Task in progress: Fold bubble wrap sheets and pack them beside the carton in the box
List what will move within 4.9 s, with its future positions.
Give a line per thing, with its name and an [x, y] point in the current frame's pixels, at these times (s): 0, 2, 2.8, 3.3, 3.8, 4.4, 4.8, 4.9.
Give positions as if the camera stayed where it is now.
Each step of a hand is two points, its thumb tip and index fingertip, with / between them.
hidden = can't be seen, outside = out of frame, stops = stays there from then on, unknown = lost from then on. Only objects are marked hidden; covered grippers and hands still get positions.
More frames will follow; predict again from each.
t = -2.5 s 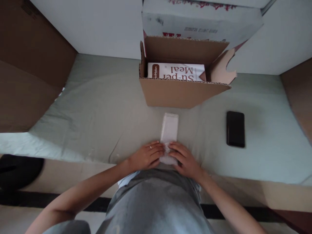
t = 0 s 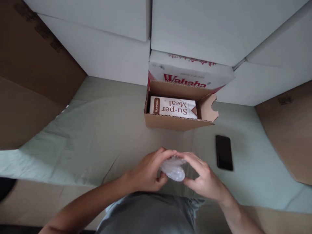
bubble wrap sheet: [173, 169] [194, 111] [194, 111] [194, 111] [196, 115] [203, 101] [214, 158] [199, 156]
open brown cardboard box with carton: [176, 109] [176, 109] [160, 130] [173, 111] [171, 110] [173, 106] stops
left hand: [163, 172]/[177, 152] [137, 116]/[136, 95] [144, 144]/[145, 141] [150, 129]/[147, 110] [154, 130]/[138, 106] [153, 123]/[147, 91] [140, 123]/[131, 105] [136, 132]/[135, 126]
right hand: [181, 174]/[177, 156] [214, 123]/[216, 109] [176, 157]/[171, 148] [188, 136]/[191, 124] [206, 113]/[200, 116] [224, 102]/[213, 100] [222, 177]/[224, 164] [208, 176]/[206, 168]

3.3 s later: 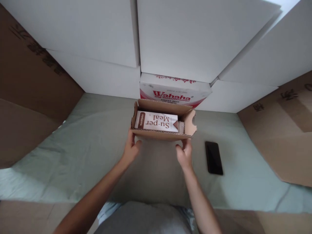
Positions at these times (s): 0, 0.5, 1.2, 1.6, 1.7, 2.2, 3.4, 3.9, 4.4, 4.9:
bubble wrap sheet: [181, 127] [180, 126] [184, 114] [193, 162] [184, 161] [164, 163] [167, 166] [157, 162] [156, 159] [156, 157]
left hand: [141, 140]/[139, 122] [146, 141]/[130, 120] [144, 134]/[139, 106] [132, 135]/[124, 119] [129, 144]/[128, 138] [159, 173]/[159, 162] [153, 185]/[156, 171] [140, 185]/[149, 177] [138, 174]/[142, 172] [138, 167]/[140, 165]
right hand: [177, 145]/[179, 133] [187, 124]/[183, 126] [198, 115]/[190, 113] [201, 179]/[201, 168] [192, 181]/[189, 173] [166, 182]/[161, 173] [178, 185]/[180, 169] [164, 191]/[162, 171] [174, 174]/[173, 171] [173, 167]/[177, 158]

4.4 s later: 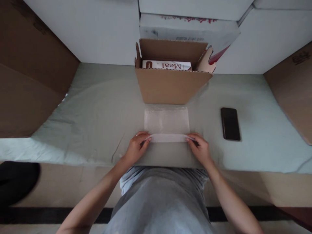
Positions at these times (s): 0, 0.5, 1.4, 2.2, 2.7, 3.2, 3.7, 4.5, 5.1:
bubble wrap sheet: [167, 126] [167, 125] [167, 124] [167, 124] [169, 126] [165, 125] [162, 128] [162, 133] [161, 131]
left hand: [150, 139]/[154, 138] [149, 133]/[151, 132] [150, 129]/[147, 124] [151, 136]/[156, 129] [149, 130]/[149, 132] [147, 128]/[146, 119] [163, 138]/[168, 128] [160, 152]/[167, 137] [161, 141]/[164, 135]
right hand: [188, 139]/[186, 137] [187, 133]/[191, 124] [184, 131]/[184, 130] [186, 137]/[181, 131] [189, 128]/[191, 120] [184, 124]/[184, 116] [182, 130]/[180, 128] [173, 151]/[168, 149] [170, 139]/[168, 130]

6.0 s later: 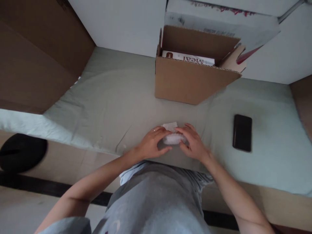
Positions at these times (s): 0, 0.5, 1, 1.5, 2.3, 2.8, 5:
bubble wrap sheet: [172, 135] [167, 131] [169, 135] [215, 121] [226, 70] hidden [212, 87]
open brown cardboard box with carton: [193, 66] [193, 66] [193, 66] [193, 66] [193, 66] [193, 66] [185, 82]
left hand: [171, 146]/[173, 133] [162, 127]/[161, 122] [174, 140]/[171, 125] [167, 137]/[183, 120] [186, 78]/[181, 76] [186, 79]/[182, 76] [159, 98]/[154, 80]
right hand: [179, 140]/[173, 130] [173, 135]/[167, 127] [176, 143]/[175, 136] [222, 124]/[221, 114] [239, 63]/[222, 71] unknown

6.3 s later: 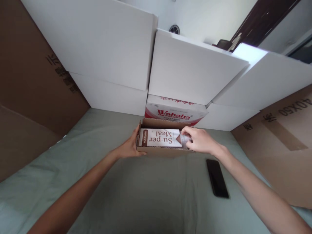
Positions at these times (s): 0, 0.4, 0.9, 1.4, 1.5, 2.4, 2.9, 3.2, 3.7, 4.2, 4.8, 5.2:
bubble wrap sheet: [185, 138] [211, 130] [154, 185] [169, 194] [166, 198] [163, 193] [161, 194] [160, 191] [156, 191] [156, 191] [159, 186] [159, 184]
left hand: [146, 153]/[141, 123] [146, 150]/[141, 121] [152, 185]/[151, 177] [156, 197]/[150, 180] [162, 205]/[158, 188] [149, 206]/[154, 208] [145, 206]/[153, 192] [153, 200]/[157, 184] [148, 194]/[153, 180] [141, 220]/[148, 202] [139, 217]/[146, 208] [138, 196]/[142, 189]
right hand: [190, 141]/[183, 136] [224, 154]/[220, 142] [173, 205]/[171, 207] [164, 205]/[167, 206] [159, 211]/[162, 210] [177, 197]/[169, 189] [179, 195]/[170, 189] [173, 196]/[168, 185] [166, 194]/[164, 178] [171, 202]/[168, 185] [179, 211]/[174, 206] [179, 198]/[179, 191]

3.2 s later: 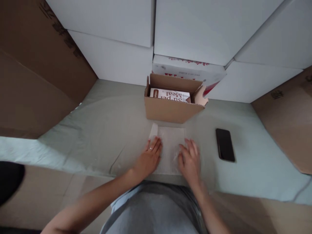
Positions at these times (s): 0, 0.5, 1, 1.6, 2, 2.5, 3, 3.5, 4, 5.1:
bubble wrap sheet: [167, 150] [164, 149] [164, 149] [166, 146] stops
left hand: [161, 156]/[165, 144] [156, 151]/[161, 141] [151, 167]/[156, 156] [149, 165]/[154, 160] [148, 150]/[151, 147] [147, 148]/[148, 140] [147, 148]/[149, 140] [150, 158]/[156, 149] [149, 153]/[153, 147] [152, 146]/[156, 141]
right hand: [179, 153]/[175, 145] [173, 152]/[171, 141] [177, 158]/[175, 146] [184, 165]/[180, 161] [185, 156]/[185, 151] [184, 154]/[181, 147] [185, 156]/[180, 151] [184, 157]/[184, 150] [187, 158]/[184, 153] [179, 151]/[179, 141]

